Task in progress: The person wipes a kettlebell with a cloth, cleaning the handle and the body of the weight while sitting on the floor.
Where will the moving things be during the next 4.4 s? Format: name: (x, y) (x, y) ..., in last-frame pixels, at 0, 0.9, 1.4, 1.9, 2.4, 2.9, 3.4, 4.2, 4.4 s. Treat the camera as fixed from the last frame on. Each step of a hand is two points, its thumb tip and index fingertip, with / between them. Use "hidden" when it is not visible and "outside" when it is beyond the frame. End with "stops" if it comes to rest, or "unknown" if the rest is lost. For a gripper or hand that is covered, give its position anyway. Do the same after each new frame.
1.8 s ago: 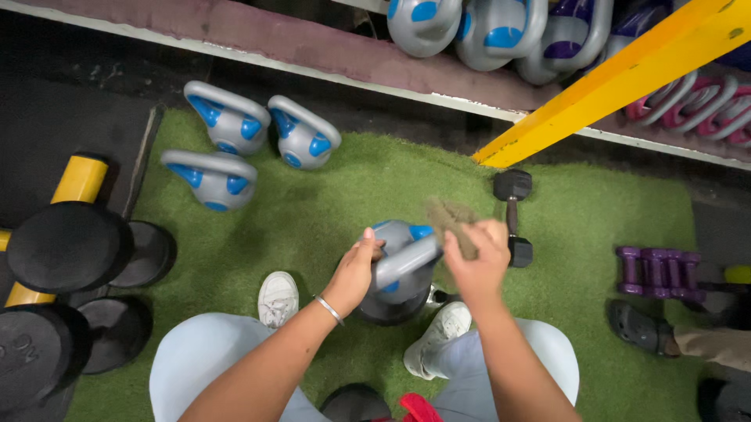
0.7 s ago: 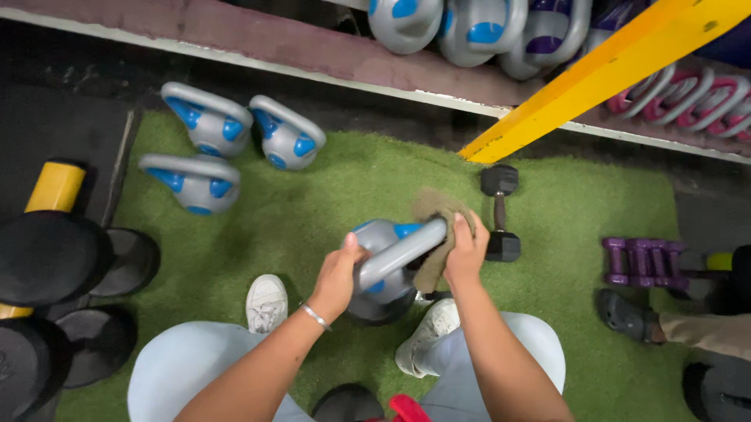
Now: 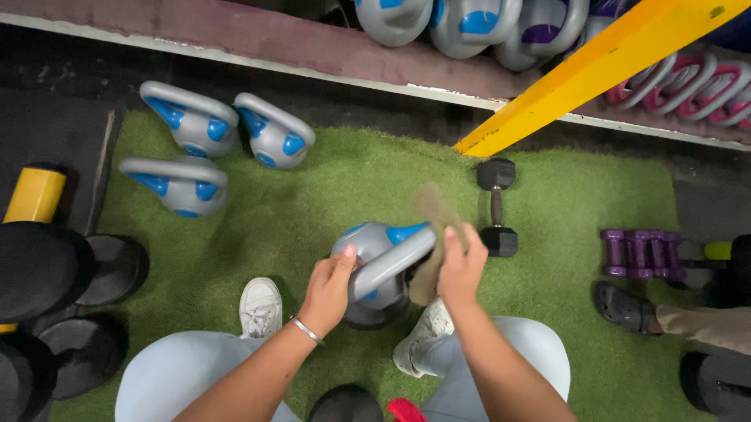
gray and blue kettlebell: (378, 261) (373, 266) (378, 265) (379, 261) (382, 259) (380, 260) (380, 275) (383, 271) (384, 282)
olive green cloth: (434, 240) (408, 249) (431, 240) (412, 287) (421, 268) (421, 258) (406, 215) (415, 259) (420, 255)
left hand: (350, 248)/(357, 283) (350, 249)/(355, 280) (347, 249)/(354, 278) (358, 250)/(358, 268) (395, 294)/(379, 266) (389, 261)/(382, 236) (374, 273)/(369, 257) (388, 297)/(379, 281) (387, 307)/(379, 289)
right hand: (446, 226)/(442, 226) (416, 255)/(411, 236) (451, 229)/(441, 237) (436, 250)/(424, 252) (441, 222)/(432, 222) (440, 219)/(458, 218) (409, 251)/(400, 226) (431, 215)/(416, 216) (435, 217)/(440, 208)

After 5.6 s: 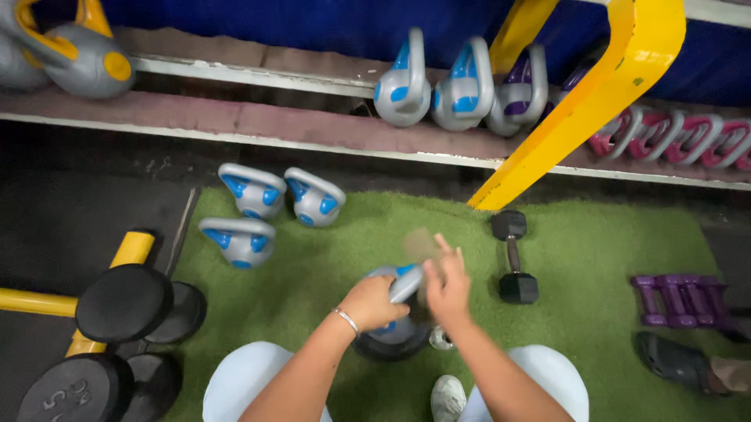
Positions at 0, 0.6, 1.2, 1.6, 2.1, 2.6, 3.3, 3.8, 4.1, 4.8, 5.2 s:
olive green cloth: (420, 252) (396, 279) (394, 283) (432, 264) (410, 269) (400, 289) (401, 287) (434, 288) (406, 279) (405, 277) (430, 285)
left hand: (410, 315)/(396, 295) (410, 314)/(393, 315) (399, 314)/(395, 300) (401, 314)/(394, 290) (402, 315)/(393, 289) (409, 309)/(400, 294) (411, 312)/(400, 297) (400, 314)/(392, 293) stops
right hand: (426, 262)/(428, 258) (404, 297)/(403, 277) (414, 311)/(402, 289) (441, 268)/(441, 257) (426, 292)/(416, 282) (411, 317)/(396, 304) (408, 311)/(401, 299) (441, 269)/(439, 267) (416, 303)/(407, 292) (408, 303)/(405, 292) (440, 262)/(438, 256)

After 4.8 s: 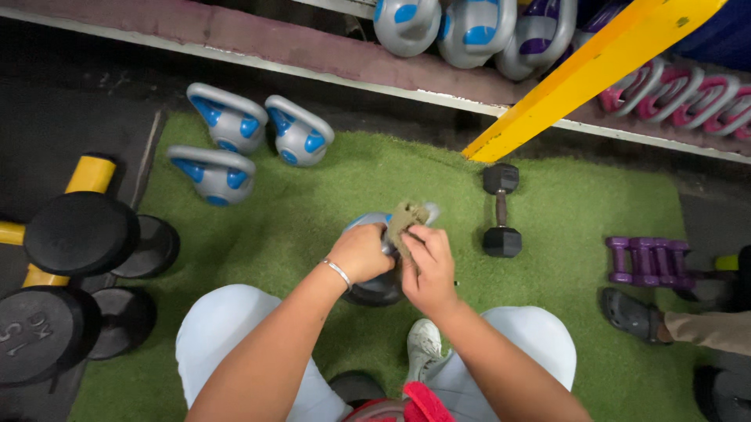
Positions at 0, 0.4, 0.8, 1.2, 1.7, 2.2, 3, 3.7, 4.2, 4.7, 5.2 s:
gray and blue kettlebell: (381, 240) (383, 247) (391, 245) (381, 252) (375, 253) (388, 243) (390, 241) (396, 244) (397, 243) (397, 244) (396, 257)
olive green cloth: (404, 223) (428, 232) (427, 248) (403, 223) (385, 254) (380, 255) (367, 293) (380, 295) (367, 290) (364, 289) (373, 309)
left hand: (397, 259)/(385, 239) (397, 259)/(386, 239) (397, 266)/(388, 245) (386, 290)/(381, 242) (368, 308)/(361, 262) (371, 311)/(362, 264) (426, 240)/(423, 203) (419, 247)/(425, 207) (410, 230)/(422, 206) (412, 231)/(424, 208) (420, 241)/(436, 213)
right hand: (405, 250)/(402, 238) (441, 209)/(439, 202) (451, 210)/(452, 210) (410, 237)/(405, 220) (403, 250)/(390, 234) (391, 285)/(385, 266) (341, 295)/(354, 237) (370, 278)/(387, 243) (362, 290)/(361, 254) (353, 298)/(366, 254) (365, 298)/(383, 278)

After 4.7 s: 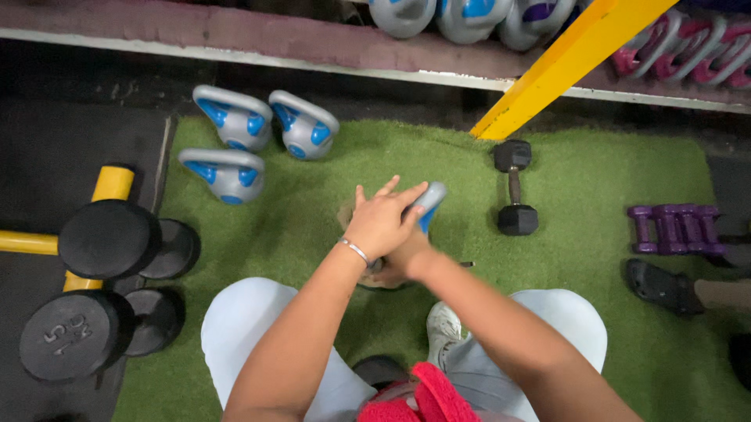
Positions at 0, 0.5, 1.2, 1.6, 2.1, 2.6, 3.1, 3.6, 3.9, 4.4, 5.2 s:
gray and blue kettlebell: (404, 225) (403, 238) (408, 243) (411, 238) (401, 241) (414, 230) (416, 233) (416, 232) (414, 229) (414, 227) (411, 244)
olive green cloth: (375, 272) (387, 292) (443, 212) (402, 213) (443, 204) (388, 280) (375, 286) (396, 291) (390, 279) (391, 285) (440, 301)
left hand: (418, 210)/(428, 187) (426, 220)/(441, 190) (397, 263)/(387, 232) (397, 266)/(389, 236) (395, 265)/(393, 216) (422, 219)/(431, 203) (420, 225)/(429, 205) (424, 224)/(432, 206) (421, 225)/(428, 206) (426, 237)/(430, 202) (424, 245)/(398, 236)
right hand: (365, 281)/(375, 238) (378, 281)/(394, 260) (457, 223)/(453, 202) (386, 242)/(366, 222) (446, 227)/(469, 188) (405, 292)/(401, 243) (370, 286)/(373, 234) (365, 278)/(383, 223) (369, 279)/(389, 234) (361, 270)/(374, 234) (411, 296)/(414, 266)

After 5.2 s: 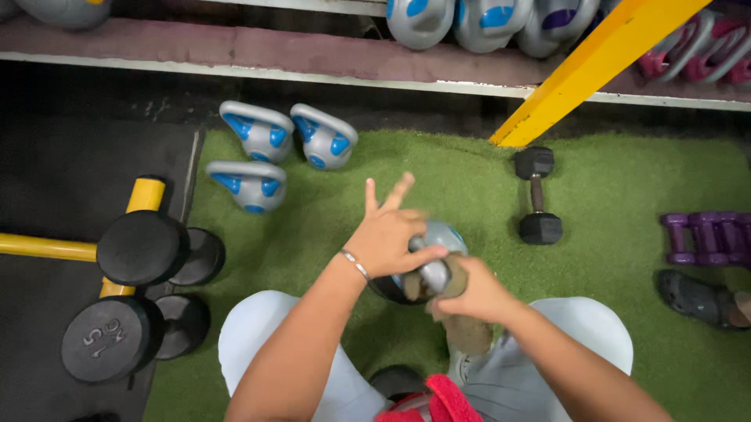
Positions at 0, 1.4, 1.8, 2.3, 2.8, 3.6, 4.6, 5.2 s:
gray and blue kettlebell: (432, 253) (396, 230) (396, 235) (400, 214) (397, 224) (403, 213) (400, 212) (394, 214)
olive green cloth: (461, 311) (418, 246) (443, 235) (405, 243) (438, 232) (398, 253) (395, 247) (410, 226)
left hand: (445, 255)/(419, 245) (375, 220)/(357, 211) (370, 193)/(356, 214) (378, 184)/(357, 201) (371, 184)/(355, 202) (379, 182)/(360, 201) (378, 183)/(356, 197) (376, 182)/(356, 196)
right hand: (432, 305)/(434, 275) (403, 291)/(404, 242) (443, 212)/(451, 214) (408, 285)/(390, 250) (431, 206)/(447, 208) (396, 283)/(392, 261) (401, 276)/(393, 258) (397, 268)/(396, 226)

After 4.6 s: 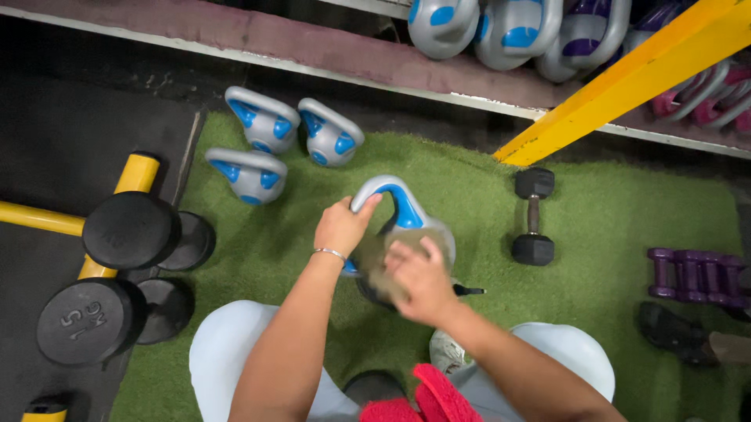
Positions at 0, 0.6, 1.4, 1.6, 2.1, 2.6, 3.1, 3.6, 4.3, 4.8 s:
gray and blue kettlebell: (399, 227) (392, 229) (388, 236) (390, 231) (401, 251) (394, 249) (391, 248) (409, 256) (400, 277) (392, 253)
olive green cloth: (390, 260) (407, 242) (411, 246) (411, 242) (432, 258) (421, 262) (419, 253) (445, 258) (428, 266) (420, 242)
left hand: (381, 197)/(356, 206) (379, 196)/(356, 204) (377, 197)/(356, 210) (380, 199)/(357, 210) (390, 212)/(365, 208) (387, 211)/(362, 214) (392, 211)/(365, 210) (404, 221)/(379, 213) (419, 257)/(392, 237) (399, 213)/(375, 209)
right hand: (392, 290)/(387, 272) (390, 283)/(393, 241) (407, 249)/(430, 219) (391, 279)/(404, 241) (416, 225)/(427, 234) (413, 246)/(433, 210) (423, 245)/(437, 226) (449, 224)/(439, 229) (437, 237)/(428, 236) (422, 254)/(438, 233)

